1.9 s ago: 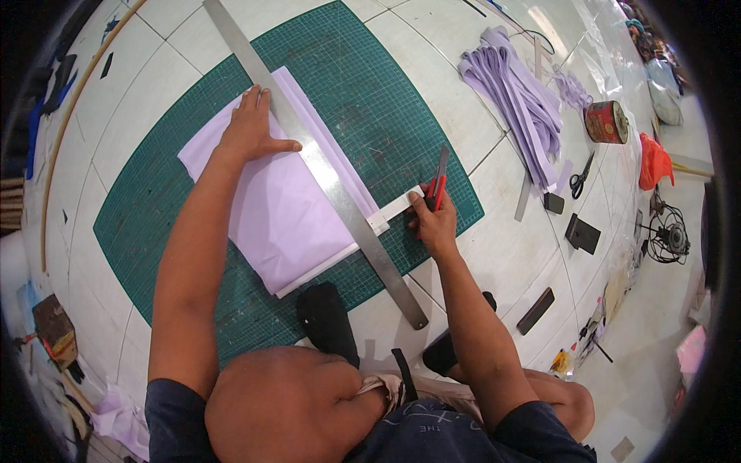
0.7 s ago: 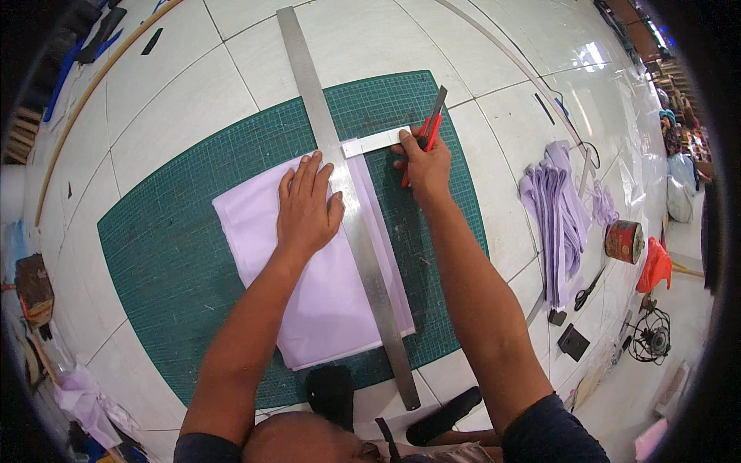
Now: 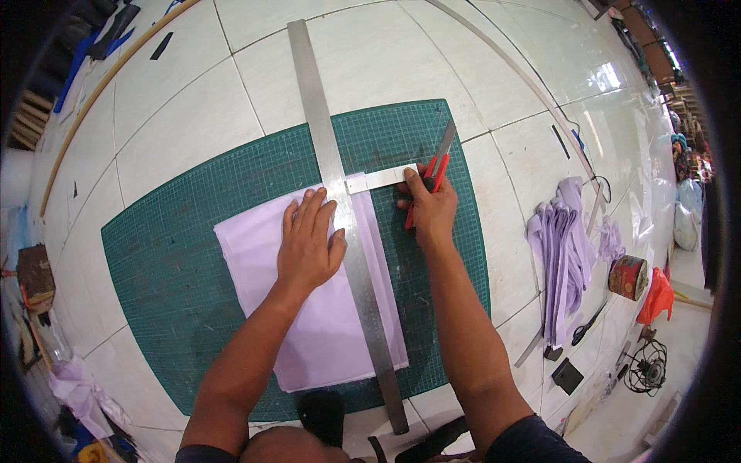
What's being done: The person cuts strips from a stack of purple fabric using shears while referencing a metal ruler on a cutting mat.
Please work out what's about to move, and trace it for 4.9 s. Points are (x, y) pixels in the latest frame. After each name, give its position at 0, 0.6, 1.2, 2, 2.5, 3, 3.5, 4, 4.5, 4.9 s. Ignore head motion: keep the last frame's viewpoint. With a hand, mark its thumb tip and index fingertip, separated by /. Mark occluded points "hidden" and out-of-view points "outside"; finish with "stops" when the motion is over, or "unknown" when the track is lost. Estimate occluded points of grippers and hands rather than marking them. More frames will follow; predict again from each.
long steel ruler: (346, 220) (353, 239) (368, 301) (367, 297) (367, 295) (362, 286) stops
red utility knife: (438, 169) (445, 171) (472, 341) (462, 336) (461, 337) (461, 332) (494, 337) (392, 269) (357, 205) (353, 202)
short flat metal gauge: (381, 178) (390, 185) (429, 361) (425, 358) (424, 360) (429, 362) (462, 366) (468, 376) stops
left hand: (338, 232)/(331, 203) (341, 229)/(335, 200) (351, 228)/(331, 186) (339, 258)/(327, 181) (338, 256)/(326, 179) (336, 258)/(323, 180) (347, 278)/(328, 199) (349, 295)/(335, 207) unknown
right hand: (410, 170)/(415, 167) (419, 174)/(423, 170) (452, 342)/(453, 332) (442, 337)/(445, 328) (440, 338)/(443, 328) (441, 336)/(444, 327) (479, 340)/(484, 334) (380, 291)/(397, 285) (343, 225)/(365, 222) (346, 226)/(363, 223)

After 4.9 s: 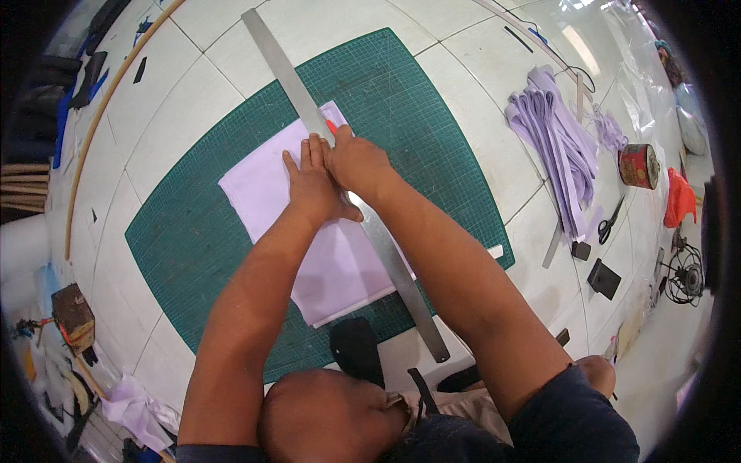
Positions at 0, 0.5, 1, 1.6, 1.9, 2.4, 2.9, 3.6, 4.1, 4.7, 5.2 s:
red utility knife: (332, 128) (405, 255) (433, 305) (380, 195) (369, 193) (367, 187) (433, 304) (373, 197) (372, 193) (433, 305) (429, 243)
left hand: (355, 220)/(327, 141) (354, 218)/(322, 138) (351, 216)/(319, 136) (355, 216)/(339, 133) stops
right hand: (330, 149)/(347, 146) (405, 276)/(417, 269) (435, 322)/(447, 316) (378, 221)/(394, 217) (368, 216)/(384, 210) (372, 215)/(385, 208) (433, 323)/(446, 316) (369, 220)/(385, 214) (372, 218)/(386, 212) (435, 329)/(448, 322) (406, 263)/(428, 261)

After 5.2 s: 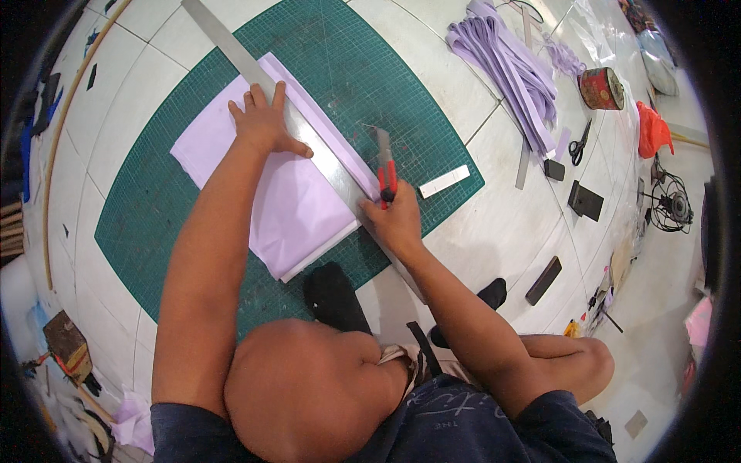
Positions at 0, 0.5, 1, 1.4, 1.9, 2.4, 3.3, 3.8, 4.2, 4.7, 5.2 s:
red utility knife: (387, 174) (380, 170) (393, 163) (408, 159) (352, 145) (322, 138) (396, 165) (284, 82) (269, 74) (301, 106) (276, 72)
right hand: (367, 198)/(390, 193) (365, 198)/(382, 187) (364, 186)/(383, 176) (373, 177)/(393, 170) (346, 169)/(368, 162) (323, 159)/(338, 152) (397, 198)/(409, 187) (296, 112)/(306, 98) (279, 98)/(288, 87) (313, 130)/(317, 119) (287, 102)/(298, 87)

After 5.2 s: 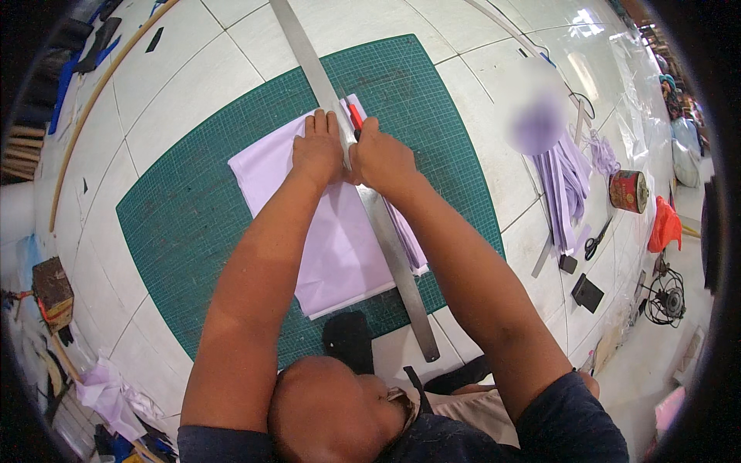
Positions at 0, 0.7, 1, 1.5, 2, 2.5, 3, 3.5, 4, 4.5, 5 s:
red utility knife: (355, 118) (349, 120) (393, 214) (364, 132) (351, 120) (388, 209) (443, 235) (442, 269) (488, 198) (533, 236) (578, 209)
folded purple fabric strip: (396, 216) (396, 216) (396, 216) (396, 216) (396, 216) (396, 216) (396, 216) (399, 191) (470, 195) (534, 168) (561, 169)
left hand: (348, 181)/(327, 111) (346, 179)/(327, 113) (350, 183)/(326, 111) (347, 175)/(330, 112) (341, 175)/(328, 112) (349, 183)/(326, 111) (353, 158)/(324, 110) (365, 91)/(351, 85) (478, 140)/(466, 127) (556, 96)/(544, 88) (563, 117)/(545, 99)
right hand: (359, 153)/(372, 140) (354, 154)/(365, 142) (401, 237)/(409, 227) (370, 166)/(380, 156) (351, 155)/(363, 138) (398, 233)/(404, 227) (434, 260)/(448, 256) (432, 290)/(443, 286) (440, 208)/(477, 187) (502, 237)/(524, 234) (557, 222)/(575, 222)

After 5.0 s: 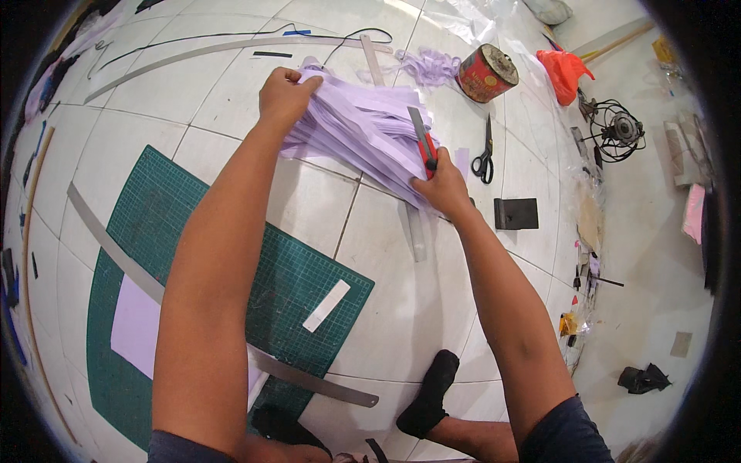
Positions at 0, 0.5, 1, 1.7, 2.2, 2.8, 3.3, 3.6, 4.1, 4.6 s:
long steel ruler: (157, 292) (157, 292) (160, 317) (167, 316) (195, 338) stops
red utility knife: (426, 148) (352, 300) (309, 360) (313, 384) (334, 342) (483, 252) (454, 238) (460, 242) (449, 244) (485, 228)
left hand: (319, 80)/(294, 79) (136, 252)/(119, 241) (155, 294)/(134, 280) (151, 298)/(137, 284) unknown
right hand: (410, 184)/(434, 164) (344, 314)/(357, 298) (310, 380)/(315, 359) (314, 396)/(317, 379) (341, 363)/(354, 343) (479, 249)/(473, 250) (462, 234)/(454, 241) (461, 241)/(453, 245) (462, 245)/(455, 238) (483, 236)/(482, 223)

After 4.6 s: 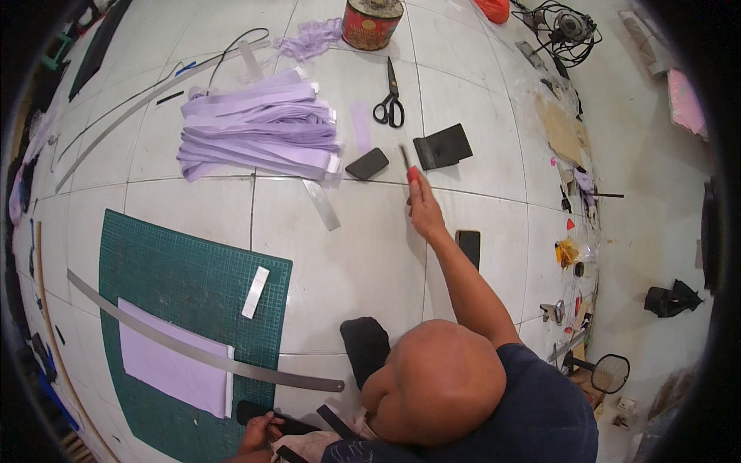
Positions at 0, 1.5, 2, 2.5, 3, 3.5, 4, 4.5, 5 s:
long steel ruler: (184, 350) (184, 350) (184, 350) (175, 335) (170, 329) (188, 325) stops
red utility knife: (412, 176) (391, 204) (344, 203) (268, 356) (282, 358) (289, 257) (256, 293) stops
short flat metal gauge: (255, 292) (255, 292) (255, 292) (255, 292) (255, 292) (268, 287) (235, 331) stops
left hand: (269, 412)/(282, 424) (275, 411)/(287, 421) (174, 374)/(167, 366) (165, 331)/(133, 313) (164, 328)/(132, 310) (170, 333)/(130, 310) unknown
right hand: (409, 185)/(410, 171) (394, 191)/(390, 199) (340, 228)/(342, 208) (280, 374)/(276, 353) (288, 374)/(289, 356) (273, 272)/(287, 262) (241, 310)/(251, 296) (241, 313)/(251, 298) (235, 306)/(245, 294)

